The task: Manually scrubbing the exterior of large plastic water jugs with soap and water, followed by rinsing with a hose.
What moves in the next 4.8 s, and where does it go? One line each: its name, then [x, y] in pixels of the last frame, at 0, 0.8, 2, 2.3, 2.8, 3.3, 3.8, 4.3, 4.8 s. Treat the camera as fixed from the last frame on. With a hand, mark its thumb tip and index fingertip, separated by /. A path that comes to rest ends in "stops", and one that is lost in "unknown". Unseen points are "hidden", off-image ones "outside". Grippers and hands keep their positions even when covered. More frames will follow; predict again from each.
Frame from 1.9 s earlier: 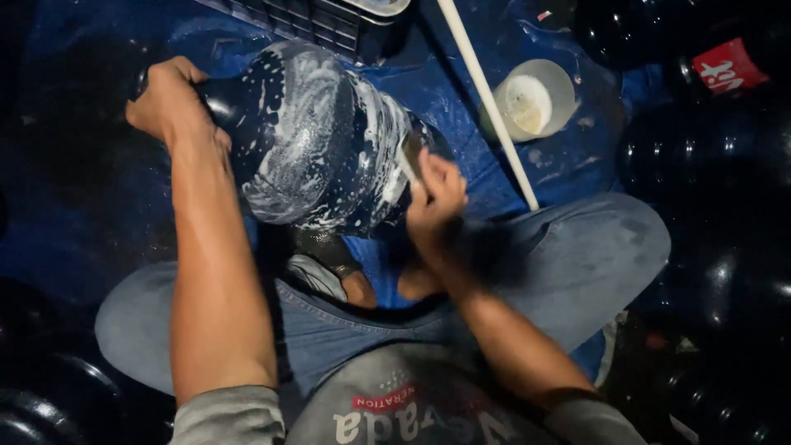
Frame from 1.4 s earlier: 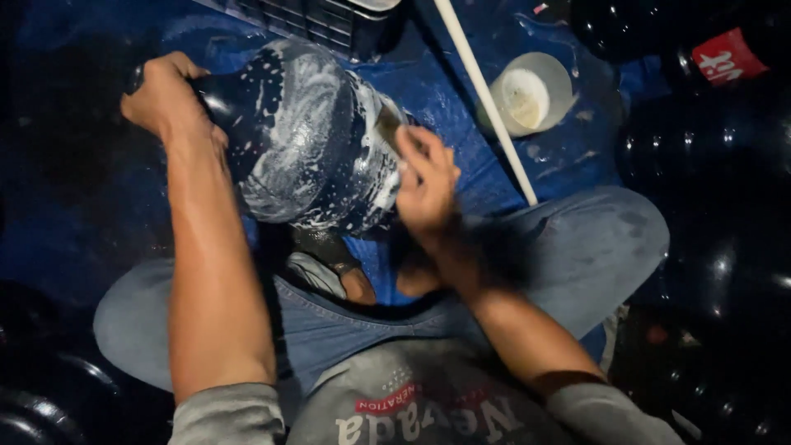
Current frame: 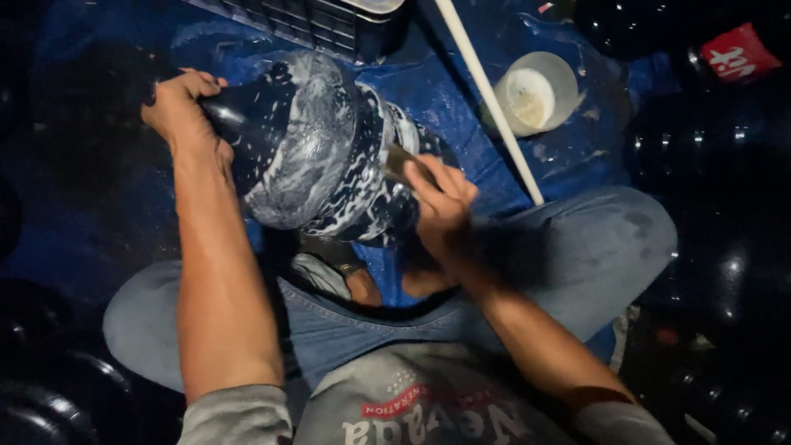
large blue plastic water jug: [321, 146] [323, 148] [329, 145] [327, 148] [327, 142] [322, 141] [331, 123] [326, 136] [323, 136]
small scrub brush: [403, 167] [418, 154] [408, 147] [402, 113] [392, 105] [380, 179] [415, 146] [389, 154] [415, 139]
left hand: [204, 88]/[192, 77] [207, 91]/[204, 81] [202, 90]/[203, 86] [204, 91]/[155, 102] [198, 91]/[179, 91] [182, 93]/[182, 92] [211, 65]/[203, 70] [179, 89]/[185, 85] [177, 93]/[181, 90]
right hand: [416, 186]/[403, 168] [435, 179]/[421, 153] [393, 167]/[409, 146] [400, 116]/[398, 115] [405, 141]/[398, 100] [402, 196]/[382, 172] [426, 177]/[424, 144] [408, 175]/[396, 150] [431, 177]/[421, 139]

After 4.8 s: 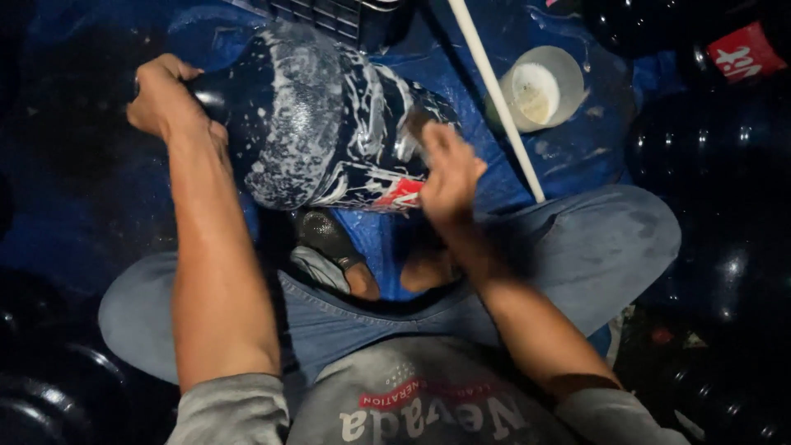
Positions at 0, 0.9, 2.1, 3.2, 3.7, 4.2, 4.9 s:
large blue plastic water jug: [324, 122] [327, 123] [329, 124] [328, 119] [306, 112] [289, 113] [295, 101]
small scrub brush: [418, 127] [409, 115] [392, 71] [417, 151] [505, 98] [509, 113] [386, 163]
left hand: [174, 73]/[177, 70] [181, 68]/[186, 71] [186, 75]/[193, 71] [174, 80]/[175, 88] [156, 94]/[146, 78] [164, 73]/[109, 65] [162, 64]/[114, 71]
right hand: [433, 167]/[425, 128] [420, 159]/[415, 114] [402, 76]/[402, 70] [397, 189]/[396, 175] [531, 98]/[513, 107] [514, 116]/[519, 124] [374, 185]/[400, 151]

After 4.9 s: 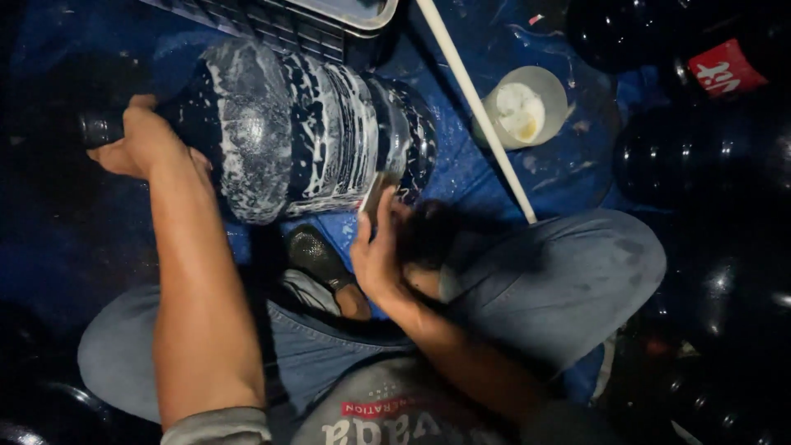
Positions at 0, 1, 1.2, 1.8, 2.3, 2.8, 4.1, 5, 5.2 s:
large blue plastic water jug: [282, 133] [280, 136] [280, 140] [280, 149] [277, 150] [281, 155] [305, 155] [285, 136] [283, 137]
small scrub brush: [374, 198] [407, 130] [369, 164] [375, 148] [385, 135] [368, 148] [413, 166] [394, 176] [369, 171]
left hand: [143, 107]/[95, 115] [138, 107]/[108, 105] [140, 108]/[102, 101] [149, 101]/[118, 90] [150, 100]/[112, 82] [156, 99]/[125, 84] [175, 97]/[146, 90] [149, 84]/[91, 91] [157, 83]/[106, 71]
right hand: [363, 219]/[388, 186] [420, 164]/[414, 124] [384, 179]/[366, 164] [395, 174]/[374, 151] [404, 163]/[391, 131] [394, 173]/[369, 146] [403, 180]/[418, 161] [401, 195]/[394, 175] [380, 191]/[366, 174]

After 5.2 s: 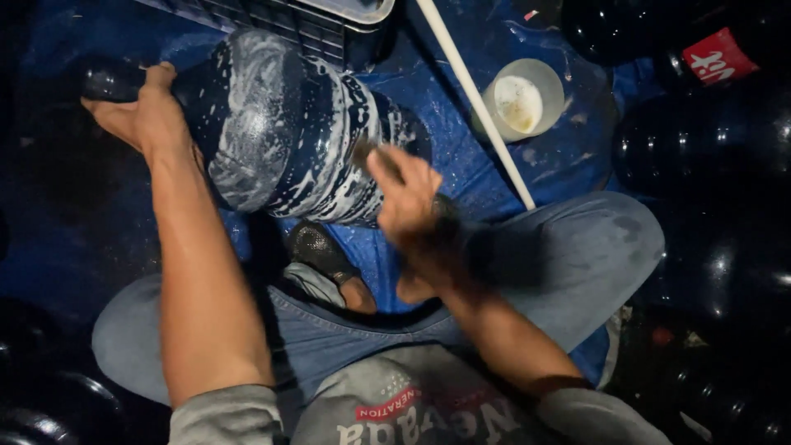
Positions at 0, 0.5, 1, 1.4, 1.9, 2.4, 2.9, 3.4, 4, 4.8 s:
large blue plastic water jug: [282, 129] [284, 132] [293, 135] [295, 143] [283, 150] [299, 137] [288, 128] [289, 129] [298, 131] [301, 136]
small scrub brush: [368, 156] [391, 137] [396, 138] [385, 198] [387, 146] [390, 104] [380, 168] [405, 118] [404, 134] [396, 108]
left hand: [158, 74]/[107, 63] [162, 75]/[119, 67] [177, 67]/[131, 55] [165, 68]/[103, 63] [154, 89]/[102, 82] [164, 84]/[146, 75] [160, 78]/[115, 73] [162, 83]/[137, 77] [166, 79]/[140, 79] [189, 75]/[156, 60]
right hand: [379, 174]/[365, 158] [405, 166]/[392, 144] [412, 165]/[402, 131] [368, 224]/[392, 196] [382, 156]/[389, 150] [398, 120]/[398, 98] [398, 199]/[382, 170] [416, 154]/[416, 118] [407, 167]/[412, 131] [398, 105]/[402, 109]

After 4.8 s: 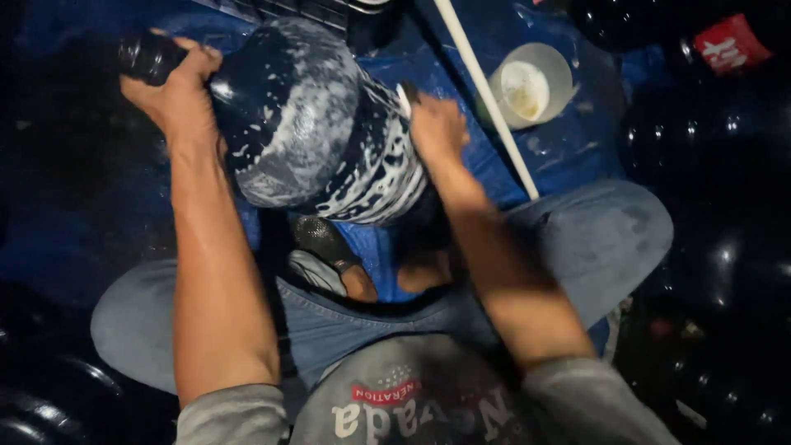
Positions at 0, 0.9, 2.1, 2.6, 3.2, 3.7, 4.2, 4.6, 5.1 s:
large blue plastic water jug: [311, 124] [317, 113] [403, 129] [327, 133] [320, 103] [328, 103] [336, 105] [329, 102] [320, 103]
small scrub brush: [407, 99] [434, 74] hidden [513, 102] [552, 99] [445, 125] [388, 140] [388, 164] [430, 181]
left hand: [201, 56]/[168, 40] [178, 53]/[143, 39] [262, 77]/[300, 82] [314, 130]/[268, 41] [371, 94]/[338, 12] [383, 85]/[352, 4] [390, 82]/[370, 14] [384, 90]/[368, 14] [363, 84]/[348, 13]
right hand: [410, 96]/[413, 101] [446, 64]/[466, 42] [526, 44]/[515, 62] [520, 108]/[527, 111] [583, 115]/[552, 76] [463, 166]/[448, 129] [401, 168]/[395, 140] [406, 206]/[389, 172] [420, 206]/[426, 191]

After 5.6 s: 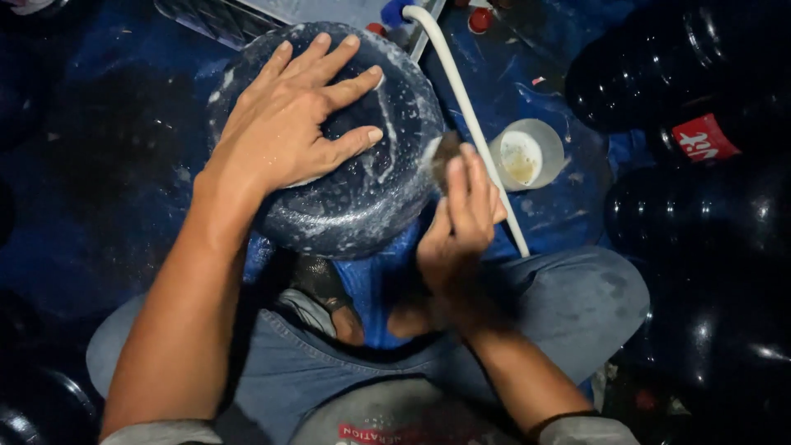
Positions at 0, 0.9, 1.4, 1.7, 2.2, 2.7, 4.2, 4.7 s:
small scrub brush: [445, 158] [427, 130] [392, 216] [404, 200] [394, 238] [459, 154] [412, 233] [452, 175]
left hand: [371, 139]/[372, 74] [391, 144]/[396, 103] [372, 134]/[379, 97] [380, 137]/[382, 94] [379, 132]/[384, 92] [390, 153]/[407, 117] [376, 136]/[384, 93] [375, 135]/[384, 95]
right hand: [443, 199]/[452, 157] [468, 172]/[434, 130] [397, 245]/[398, 218] [406, 230]/[407, 204] [392, 247]/[395, 246] [456, 187]/[468, 152] [407, 253]/[416, 235] [437, 207]/[458, 174]

